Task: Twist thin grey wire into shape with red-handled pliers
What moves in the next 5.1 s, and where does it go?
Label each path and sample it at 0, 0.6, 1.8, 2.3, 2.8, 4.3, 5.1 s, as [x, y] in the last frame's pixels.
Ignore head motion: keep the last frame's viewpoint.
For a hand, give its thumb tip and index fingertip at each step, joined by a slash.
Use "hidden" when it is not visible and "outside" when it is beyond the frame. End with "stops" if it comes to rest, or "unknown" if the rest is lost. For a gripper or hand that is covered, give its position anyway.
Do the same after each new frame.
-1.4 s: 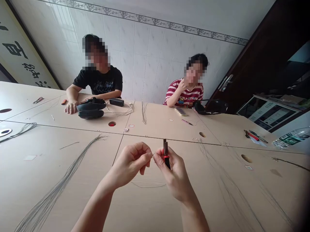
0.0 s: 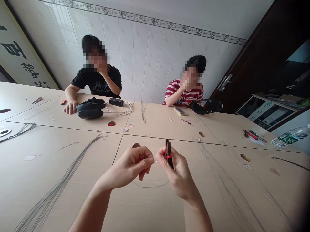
left hand: [156, 158]/[151, 167] [155, 161]/[151, 168] [153, 156]/[149, 164] [152, 154]/[149, 163] [154, 155]/[151, 164] [153, 154]/[150, 160] [152, 154]/[149, 163]
right hand: [159, 154]/[162, 164] [159, 154]/[160, 163] [155, 154]/[158, 164] [158, 155]/[158, 161] [157, 155]/[161, 165] [159, 154]/[159, 158] [158, 155]/[161, 163]

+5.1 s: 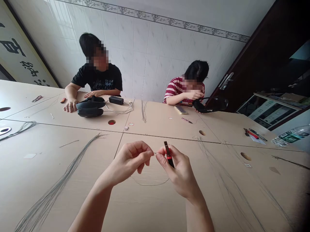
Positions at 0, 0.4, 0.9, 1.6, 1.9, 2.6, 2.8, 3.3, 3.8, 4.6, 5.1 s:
left hand: [151, 153]/[149, 161] [151, 150]/[149, 158] [152, 156]/[153, 157] [150, 155]/[150, 159] [150, 155]/[150, 159] [150, 156]/[152, 161] stops

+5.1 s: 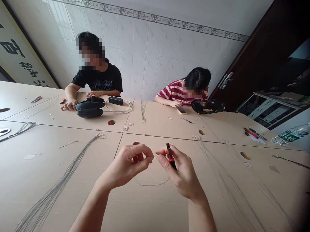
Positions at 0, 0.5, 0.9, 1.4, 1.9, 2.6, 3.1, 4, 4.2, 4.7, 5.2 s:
red-handled pliers: [170, 158] [169, 158] [167, 158] [172, 156] [171, 155] [173, 156] [175, 156] [173, 148] [172, 150] [174, 153] [170, 151]
thin grey wire strand: [152, 185] [152, 185] [151, 185] [153, 185] [154, 185] [154, 185] [155, 186] [156, 184] [145, 175] [146, 182] [150, 178]
left hand: [148, 158]/[151, 163] [149, 157]/[150, 161] [149, 153]/[149, 158] [151, 154]/[152, 160] [150, 153]/[151, 159] [153, 156]/[153, 154] [143, 142]/[148, 132] [121, 130]/[116, 128] [104, 131]/[103, 121] [117, 131]/[126, 125] [153, 138]/[159, 148]
right hand: [159, 156]/[159, 159] [158, 155]/[161, 163] [156, 154]/[160, 163] [161, 152]/[165, 161] [160, 155]/[159, 156] [161, 153]/[163, 162] [163, 152]/[166, 161] [170, 140]/[168, 145] [169, 143]/[168, 147] [169, 149]/[169, 152] [164, 146]/[163, 151]

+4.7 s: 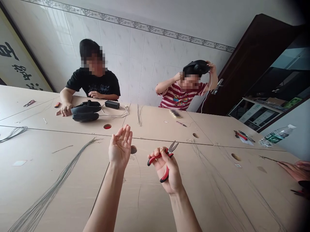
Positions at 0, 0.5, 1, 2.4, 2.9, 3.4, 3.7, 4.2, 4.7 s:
red-handled pliers: [167, 155] [163, 153] [162, 153] [161, 159] [164, 157] stops
thin grey wire strand: [140, 184] [144, 180] [146, 182] [142, 181] [141, 183] [145, 179] [144, 185] [137, 193] [151, 179]
left hand: [113, 135]/[122, 129] [148, 141]/[154, 151] [150, 161]/[152, 179] [150, 146]/[156, 153] [152, 150]/[158, 156] [152, 149]/[157, 149] [151, 153]/[151, 170] [160, 169]/[155, 187] [168, 186]/[175, 225]
right hand: [163, 151]/[162, 154] [158, 149]/[157, 154] [159, 148]/[159, 150] [154, 155]/[152, 161] [158, 154]/[155, 160] [160, 153]/[158, 159] [161, 152]/[160, 159] [160, 153]/[160, 160] [163, 152]/[165, 159]

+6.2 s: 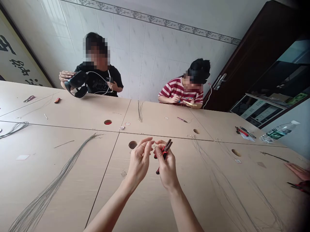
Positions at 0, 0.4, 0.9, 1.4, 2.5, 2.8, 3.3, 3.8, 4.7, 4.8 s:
red-handled pliers: [164, 152] [164, 152] [161, 154] [160, 154] [159, 162] [156, 161] [153, 159] [154, 156] stops
thin grey wire strand: [149, 158] [141, 174] [139, 171] [138, 171] [134, 166] [136, 168] [146, 151] [149, 151] [151, 155] [151, 155]
left hand: [151, 142]/[157, 148] [150, 149]/[152, 154] [147, 150]/[145, 156] [147, 150]/[145, 156] [141, 148]/[138, 153] [142, 149]/[140, 153] [146, 150]/[143, 155] [148, 151]/[146, 156] [148, 151]/[148, 158] [148, 152]/[149, 157]
right hand: [157, 146]/[156, 152] [156, 148]/[154, 153] [154, 149]/[152, 154] [153, 149]/[153, 154] [154, 167]/[154, 152] [154, 172]/[152, 159] [154, 170]/[151, 158] [155, 168]/[152, 158] [158, 165]/[155, 162] [158, 165]/[155, 162]

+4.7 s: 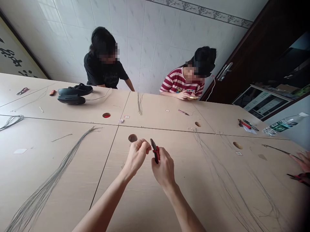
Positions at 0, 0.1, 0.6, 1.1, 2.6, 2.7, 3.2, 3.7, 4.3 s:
red-handled pliers: [155, 150] [155, 150] [156, 151] [158, 152] [166, 150] [168, 150] [169, 153] stops
thin grey wire strand: [151, 149] [151, 149] [152, 149] [152, 150] [154, 151] stops
left hand: [148, 146]/[147, 152] [147, 146]/[148, 151] [151, 149]/[142, 153] [151, 149]/[141, 155] [150, 151]/[151, 159] [151, 151]/[151, 159] [151, 150]/[151, 154] [153, 152]/[152, 157] [154, 151]/[153, 155]
right hand: [158, 159]/[154, 156] [157, 159]/[154, 156] [158, 158]/[157, 158] [159, 160]/[158, 158] [158, 150]/[158, 158] [157, 151]/[159, 158] [158, 152]/[159, 159] [159, 151]/[161, 160] [159, 150]/[162, 161]

